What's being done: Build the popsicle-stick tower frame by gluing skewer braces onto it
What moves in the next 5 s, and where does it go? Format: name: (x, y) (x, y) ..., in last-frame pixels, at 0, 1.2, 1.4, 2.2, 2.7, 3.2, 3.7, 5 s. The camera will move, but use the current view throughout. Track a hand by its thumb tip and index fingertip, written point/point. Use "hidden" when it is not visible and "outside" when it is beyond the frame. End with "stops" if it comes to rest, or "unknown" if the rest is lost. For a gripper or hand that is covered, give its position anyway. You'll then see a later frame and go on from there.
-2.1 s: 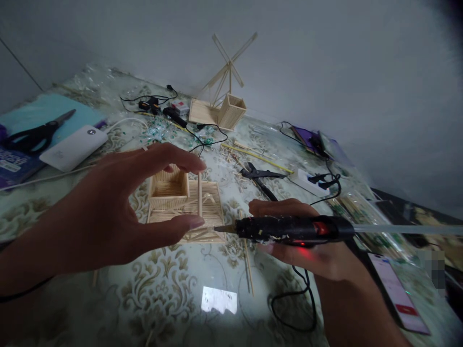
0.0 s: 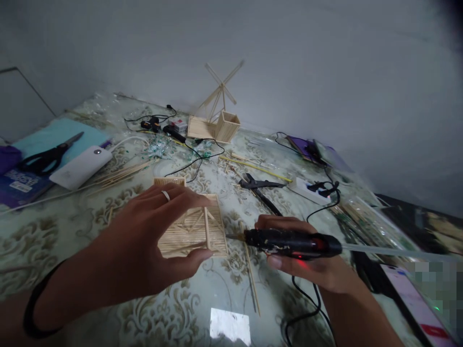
black hot glue gun: (291, 243) (302, 259) stops
left hand: (202, 238)/(211, 206) (179, 222)/(194, 200) (183, 208)/(192, 207) (197, 214)/(200, 222) (197, 212)/(196, 227) (197, 212)/(195, 228) (197, 213)/(198, 224) (194, 212)/(196, 218)
right hand: (257, 255)/(268, 257) (296, 243)/(288, 225) (212, 264)/(213, 197) (200, 257)/(201, 204) (201, 252)/(202, 206) (202, 251)/(202, 207) (199, 254)/(199, 207) (223, 207)/(224, 216)

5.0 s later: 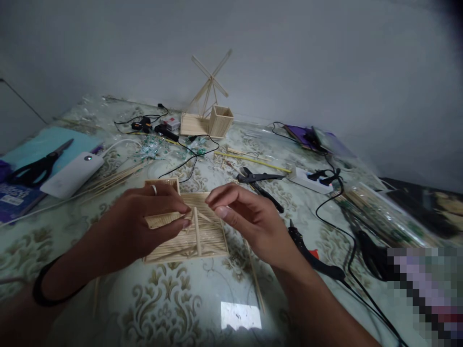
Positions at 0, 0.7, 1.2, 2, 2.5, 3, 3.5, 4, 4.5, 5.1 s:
long wooden skewer: (96, 292) (96, 292) (96, 292) hidden hidden hidden (167, 227) (166, 223) (167, 214) (184, 189)
long wooden skewer: hidden hidden hidden hidden hidden hidden hidden hidden (117, 181) (112, 189)
left hand: (185, 215)/(188, 221) (181, 220)/(184, 204) (118, 226)/(123, 213) (106, 223)/(106, 214) (100, 205)/(95, 205) unknown
right hand: (212, 209)/(215, 217) (231, 220)/(236, 229) (286, 214)/(270, 205) (398, 211)/(392, 222) unknown

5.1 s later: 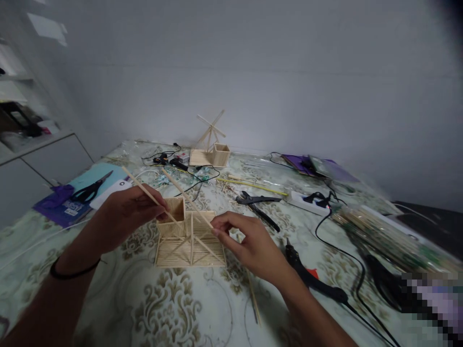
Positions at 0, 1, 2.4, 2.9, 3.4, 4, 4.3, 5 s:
long wooden skewer: (188, 200) (175, 218) (192, 220) (193, 220) (194, 221) (194, 220) (194, 221) (220, 216)
long wooden skewer: (150, 195) (171, 222) (192, 221) (193, 221) (194, 222) stops
left hand: (165, 211)/(161, 207) (180, 221)/(183, 217) (154, 218)/(150, 212) (154, 220)/(149, 214) (152, 220)/(149, 214) (153, 220)/(149, 213) stops
right hand: (214, 228)/(211, 231) (214, 227)/(207, 229) (227, 221)/(221, 224) (230, 221)/(229, 224) (231, 222)/(230, 224) (231, 223)/(231, 227) (231, 223)/(231, 226) (253, 210)/(253, 209)

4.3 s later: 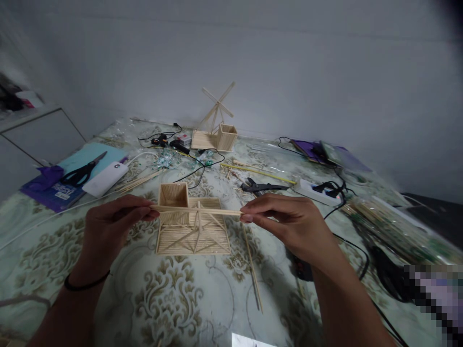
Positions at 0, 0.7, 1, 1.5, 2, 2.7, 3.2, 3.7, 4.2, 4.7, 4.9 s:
long wooden skewer: (198, 210) (233, 207) (212, 211) (202, 210) (206, 208) (205, 208) (203, 208) (202, 211) (190, 214) (195, 214) (195, 213)
right hand: (242, 214)/(243, 218) (273, 201)/(276, 201) (253, 197)/(255, 205) (233, 193)/(236, 194) (237, 185)/(245, 184) (238, 184)/(245, 185) (241, 190)/(244, 190) (241, 201)/(246, 203) (240, 217)/(239, 216) (240, 217)/(242, 219) (239, 218)/(241, 219)

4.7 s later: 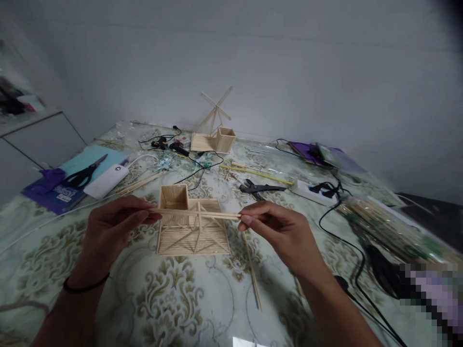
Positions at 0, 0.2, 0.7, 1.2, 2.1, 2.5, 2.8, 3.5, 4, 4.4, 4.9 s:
left hand: (147, 211)/(145, 204) (151, 212)/(146, 206) (148, 211)/(143, 206) (150, 210)/(142, 199) (152, 212)/(145, 204) (152, 210)/(145, 205) (153, 211)/(146, 205) (152, 213)/(143, 209) (153, 213)/(143, 211) stops

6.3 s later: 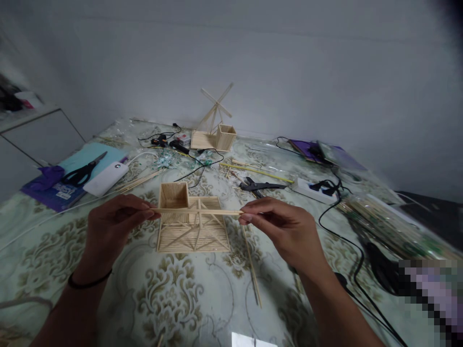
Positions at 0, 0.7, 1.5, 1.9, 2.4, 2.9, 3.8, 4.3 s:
black hot glue gun: (341, 279) (341, 279) (341, 279) (341, 279) (341, 279) (304, 256) (312, 296) (307, 293)
long wooden skewer: (198, 211) (198, 211) (203, 212) (276, 224) (263, 292) (224, 262) stops
long wooden skewer: (199, 213) (199, 212) (203, 214) (276, 228) (263, 295) (225, 266) stops
left hand: (153, 210)/(144, 209) (152, 211)/(143, 209) (164, 208)/(165, 199) (248, 216)/(256, 214) (253, 290)/(246, 314) (228, 268)/(218, 292) (226, 266)/(223, 288) (224, 269)/(224, 292)
right hand: (241, 214)/(242, 216) (240, 214)/(242, 216) (242, 216)/(244, 217) (332, 233)/(327, 234) (292, 295)/(290, 305) (318, 274)/(304, 254) (281, 288)/(296, 305) (280, 287)/(296, 301)

